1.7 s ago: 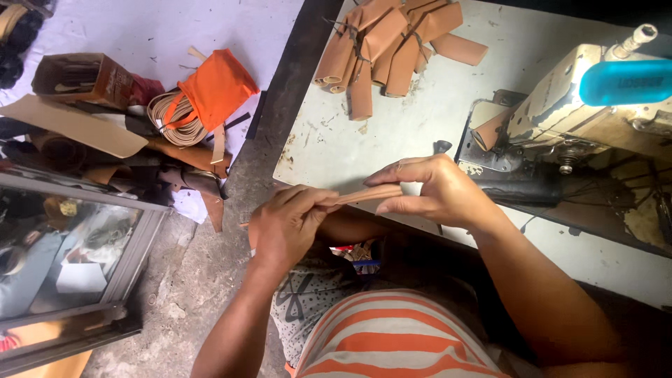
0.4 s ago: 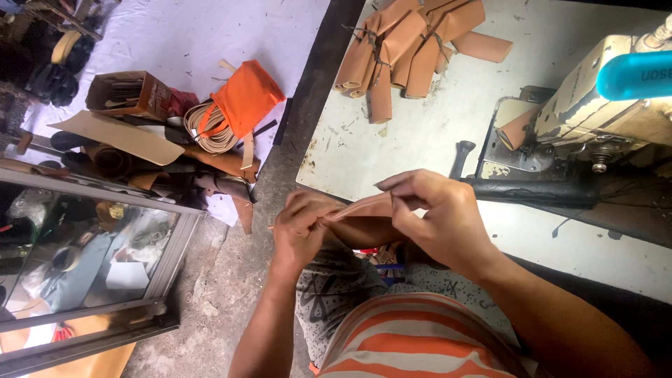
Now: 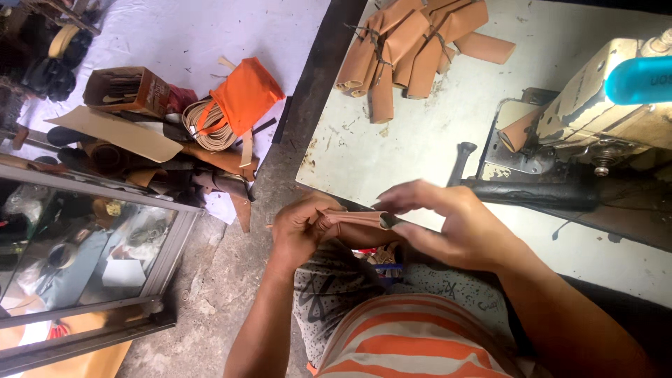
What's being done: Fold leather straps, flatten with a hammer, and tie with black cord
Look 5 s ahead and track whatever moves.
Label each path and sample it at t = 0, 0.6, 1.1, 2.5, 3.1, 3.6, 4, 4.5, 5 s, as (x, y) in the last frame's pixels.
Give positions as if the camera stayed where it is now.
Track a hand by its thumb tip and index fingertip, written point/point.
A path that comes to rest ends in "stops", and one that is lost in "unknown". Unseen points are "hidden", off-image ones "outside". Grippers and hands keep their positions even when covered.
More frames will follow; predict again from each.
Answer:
folded tan leather strap: (344, 219) (351, 222) (353, 225) (346, 219) (348, 220) (345, 225) (351, 235) (358, 218) (367, 177)
left hand: (339, 216)/(340, 208) (341, 221)/(343, 212) (349, 225)/(351, 222) (339, 217)/(343, 219) (334, 210)/(338, 208) (334, 220)/(338, 223) (337, 219)/(339, 223) (350, 219)/(351, 223) (356, 173)/(366, 172)
right hand: (402, 221)/(388, 197) (398, 228)/(377, 213) (389, 234)/(375, 210) (395, 225)/(393, 218) (399, 212)/(398, 219) (399, 224)/(393, 192) (390, 243)/(380, 226) (375, 227)/(371, 217) (398, 184)/(377, 180)

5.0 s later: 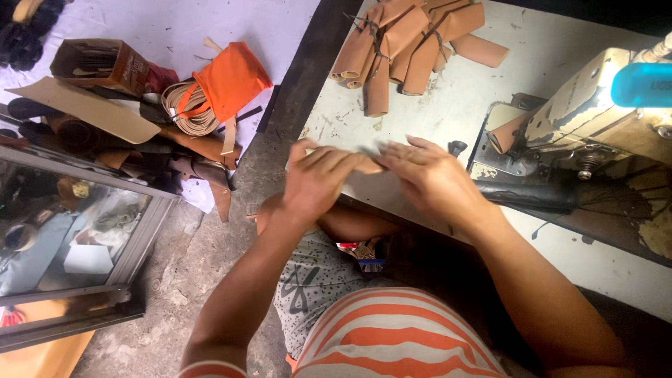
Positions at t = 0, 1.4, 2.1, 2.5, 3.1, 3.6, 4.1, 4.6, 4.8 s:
folded tan leather strap: (362, 164) (332, 206) (363, 178) (371, 175) (371, 171) (379, 152) (379, 143) stops
left hand: (350, 160)/(361, 159) (337, 201)/(341, 206) (346, 176)/(358, 172) (357, 183)/(358, 168) (355, 175)/(371, 161) (375, 163)/(375, 152) (374, 167)/(370, 147) (373, 168)/(369, 135) (373, 189)/(367, 161)
right hand: (395, 173)/(374, 167) (345, 236)/(336, 205) (391, 183)/(387, 164) (400, 166)/(393, 156) (415, 150)/(395, 145) (386, 182)/(390, 141) (374, 187)/(388, 141) (372, 186)/(388, 138) (370, 192)/(386, 141)

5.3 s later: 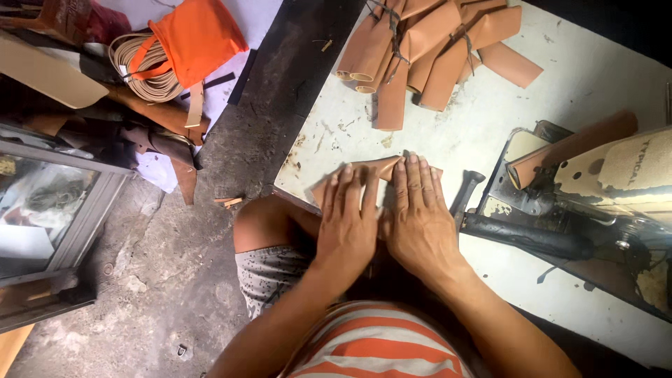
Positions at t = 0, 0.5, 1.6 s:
left hand: (375, 204)/(371, 169) (379, 193)/(388, 162) (379, 201)/(383, 165)
right hand: (389, 215)/(400, 164) (392, 201)/(403, 160) (474, 234)/(469, 195)

